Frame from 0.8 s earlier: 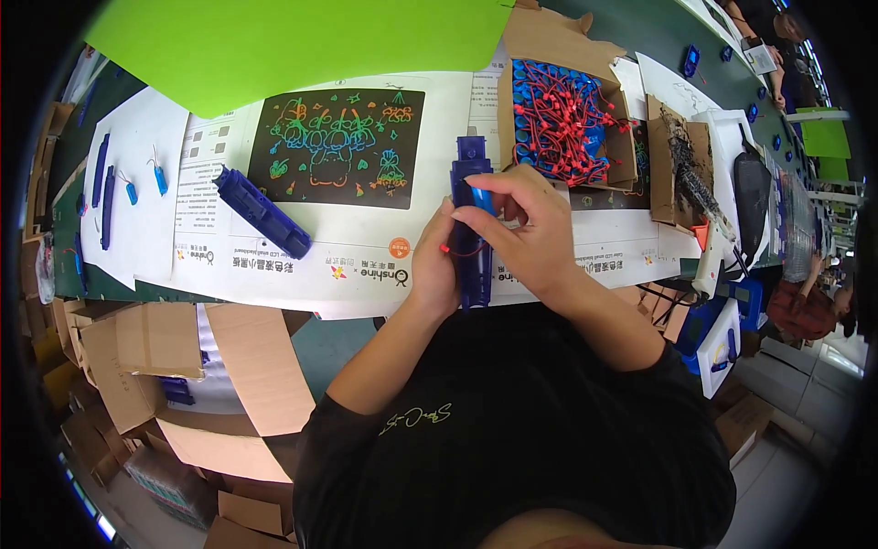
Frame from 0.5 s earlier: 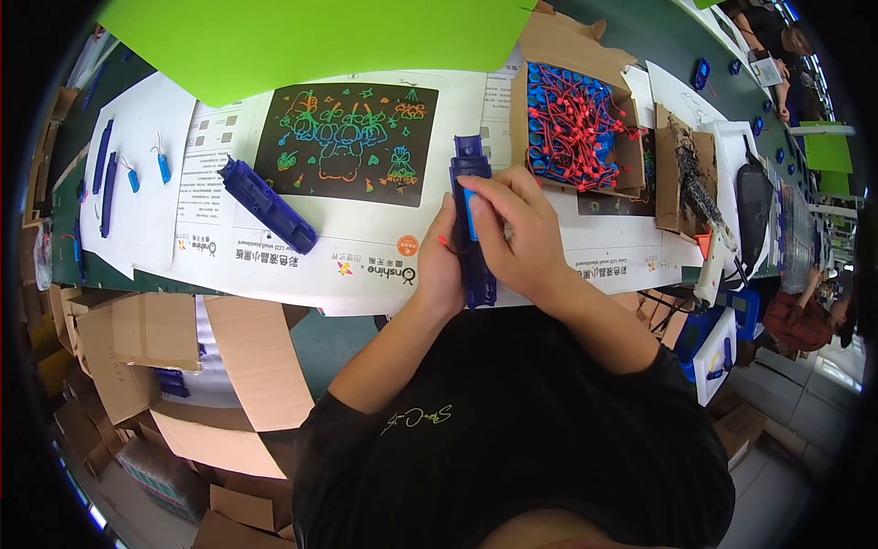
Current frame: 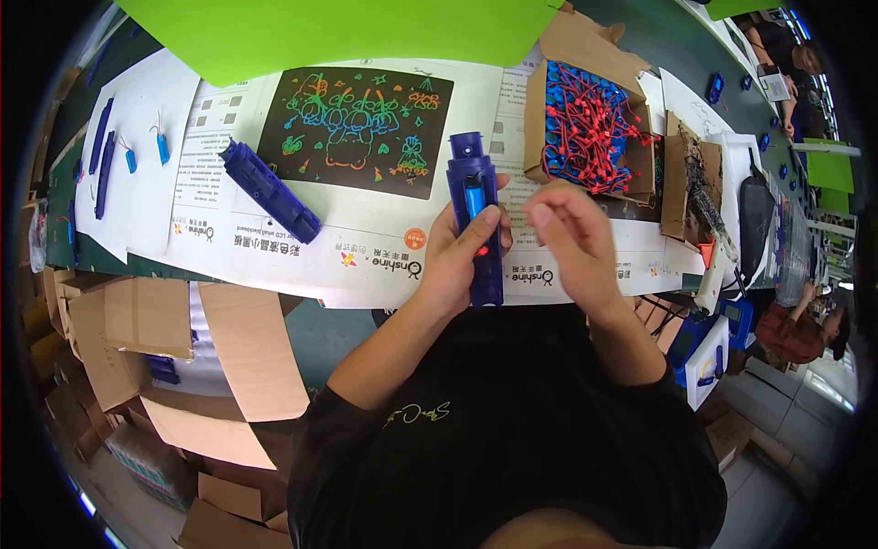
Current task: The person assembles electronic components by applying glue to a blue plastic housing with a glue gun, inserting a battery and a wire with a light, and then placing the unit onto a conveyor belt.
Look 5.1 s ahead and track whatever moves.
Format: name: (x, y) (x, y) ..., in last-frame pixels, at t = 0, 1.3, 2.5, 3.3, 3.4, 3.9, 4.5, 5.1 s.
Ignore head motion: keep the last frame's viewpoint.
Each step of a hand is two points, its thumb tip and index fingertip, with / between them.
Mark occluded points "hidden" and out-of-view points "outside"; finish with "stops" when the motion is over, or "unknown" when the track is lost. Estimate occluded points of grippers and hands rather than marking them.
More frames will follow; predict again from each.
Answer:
dark blue plastic housing: (476, 220) (649, 54) (680, 40) stops
dark blue plastic housing: (272, 191) (272, 191) (265, 204) (476, 211) (472, 211) (480, 213) (490, 205) (499, 206)
white hot glue gun: (713, 224) (713, 224) (713, 224) (754, 234) (762, 238) (824, 290) (792, 264) (644, 276)
blue battery with red wire: (475, 205) (744, 52) hidden hidden (728, 68) stops
left hand: (484, 204)/(500, 181) (496, 260)/(493, 215) (286, 188)/(210, 176) (461, 193)/(495, 183) (449, 192)/(492, 179) (456, 191)/(496, 183) (465, 187)/(502, 183) (472, 185)/(517, 180)
right hand: (534, 213)/(527, 208) (706, 30)/(703, 8) (732, 253)/(722, 274) (724, 259)/(724, 252) (732, 257)/(730, 256) (796, 291)/(796, 288) (754, 329)/(744, 279) (624, 334)/(611, 317)

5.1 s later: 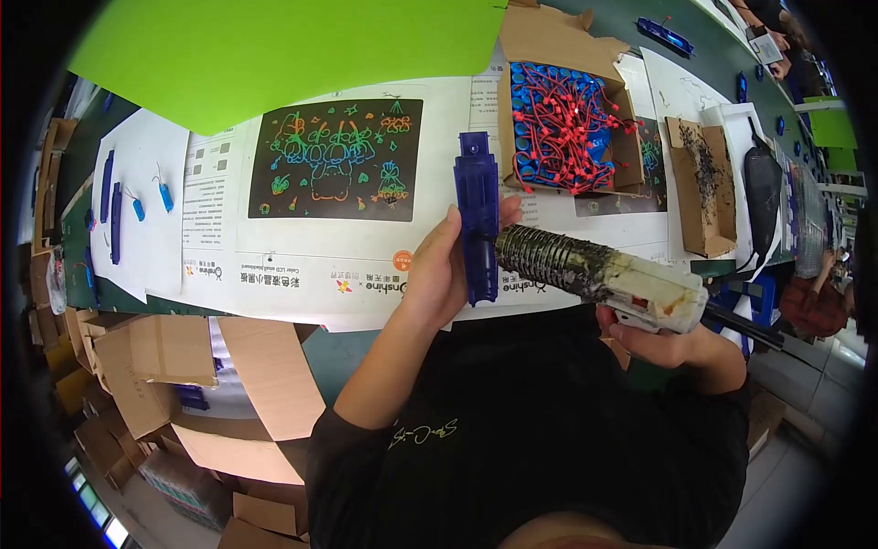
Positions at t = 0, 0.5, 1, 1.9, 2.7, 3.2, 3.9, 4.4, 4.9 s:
dark blue plastic housing: (477, 220) (487, 221) (486, 220) (444, 213) (447, 223) (436, 208) (455, 215) (498, 217) (493, 219)
white hot glue gun: (624, 279) (644, 235) (635, 233) (739, 210) (731, 193) stops
blue battery with red wire: hidden hidden hidden hidden hidden (607, 139) (622, 172) (511, 206) (490, 209)
left hand: (451, 202)/(498, 190) (460, 207)/(503, 205) (458, 210)/(497, 209) (411, 205)/(460, 182) (428, 218)/(470, 193) (404, 212)/(436, 182) (422, 211)/(452, 188) (477, 207)/(510, 195) (461, 201)/(498, 196)
right hand: (620, 336)/(606, 319) (630, 288)/(621, 266) (641, 292)/(629, 253) (744, 231)/(732, 227) (735, 222)/(729, 229) (631, 167)/(625, 155) (626, 194)/(616, 144) (511, 217)/(512, 186) (504, 211)/(495, 180)

